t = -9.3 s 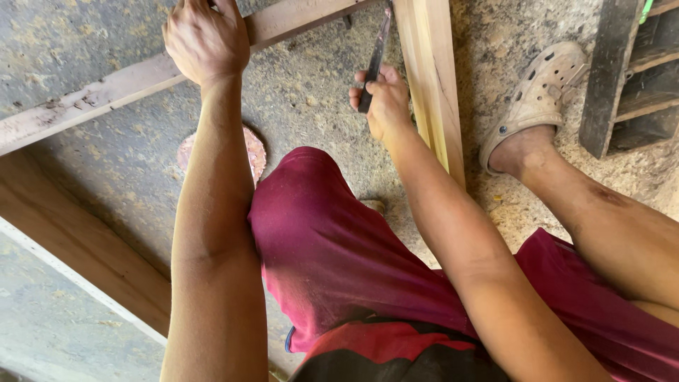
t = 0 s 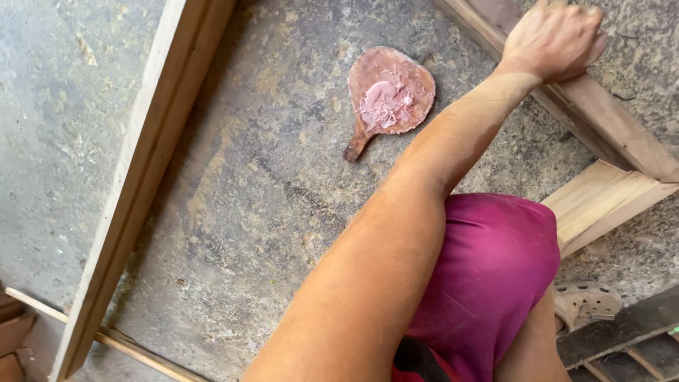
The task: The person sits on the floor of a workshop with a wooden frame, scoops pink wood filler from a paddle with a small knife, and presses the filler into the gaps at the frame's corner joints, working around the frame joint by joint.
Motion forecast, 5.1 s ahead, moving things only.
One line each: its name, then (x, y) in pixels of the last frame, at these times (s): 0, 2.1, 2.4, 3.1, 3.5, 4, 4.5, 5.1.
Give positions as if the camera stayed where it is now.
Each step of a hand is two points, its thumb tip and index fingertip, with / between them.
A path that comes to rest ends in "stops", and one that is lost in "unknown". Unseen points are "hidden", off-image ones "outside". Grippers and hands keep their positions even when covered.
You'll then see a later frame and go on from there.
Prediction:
left hand: (624, 23)/(599, 15) (217, 29)/(195, 6) unknown
right hand: (527, 222)/(517, 216) outside outside outside outside outside outside outside

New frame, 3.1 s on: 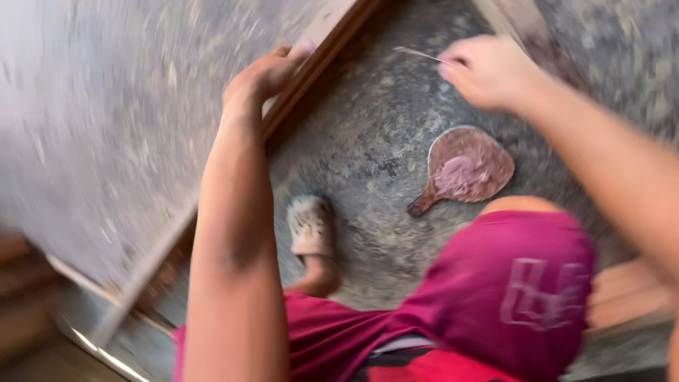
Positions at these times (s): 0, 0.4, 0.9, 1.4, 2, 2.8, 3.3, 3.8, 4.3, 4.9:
small metal knife: (433, 57) (433, 21) (407, 21) (412, 31) (411, 28) (415, 34) (423, 28) (430, 22) (432, 10) (430, 17)
left hand: (310, 49)/(284, 38) outside/(330, 13) outside outside outside/(318, 0) outside/(318, 0) outside/(318, 0) outside stops
right hand: (449, 76)/(444, 68) (443, 48)/(437, 37) (411, 18)/(407, 13) (414, 38)/(415, 26) (413, 29)/(411, 19) (421, 46)/(414, 38) (433, 34)/(419, 48) (436, 37)/(430, 31) (437, 33)/(434, 16) (435, 32)/(429, 18)

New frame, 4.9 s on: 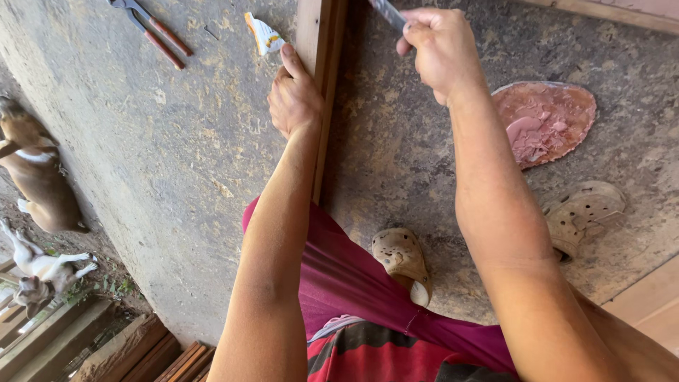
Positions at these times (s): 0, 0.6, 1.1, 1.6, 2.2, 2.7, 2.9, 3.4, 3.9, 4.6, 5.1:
small metal knife: (389, 13) (382, 9) (380, 32) (350, 37) (356, 43) (345, 36) (334, 35) (350, 33) (354, 30) (384, 20) (373, 23)
right hand: (403, 23)/(390, 13) (395, 22)/(387, 11) (395, 50)/(385, 34) (352, 57)/(345, 37) (357, 72)/(351, 46) (341, 61)/(337, 31) (337, 65)/(333, 35) (349, 61)/(342, 37) (356, 62)/(346, 31) (390, 57)/(392, 10) (381, 54)/(382, 7)

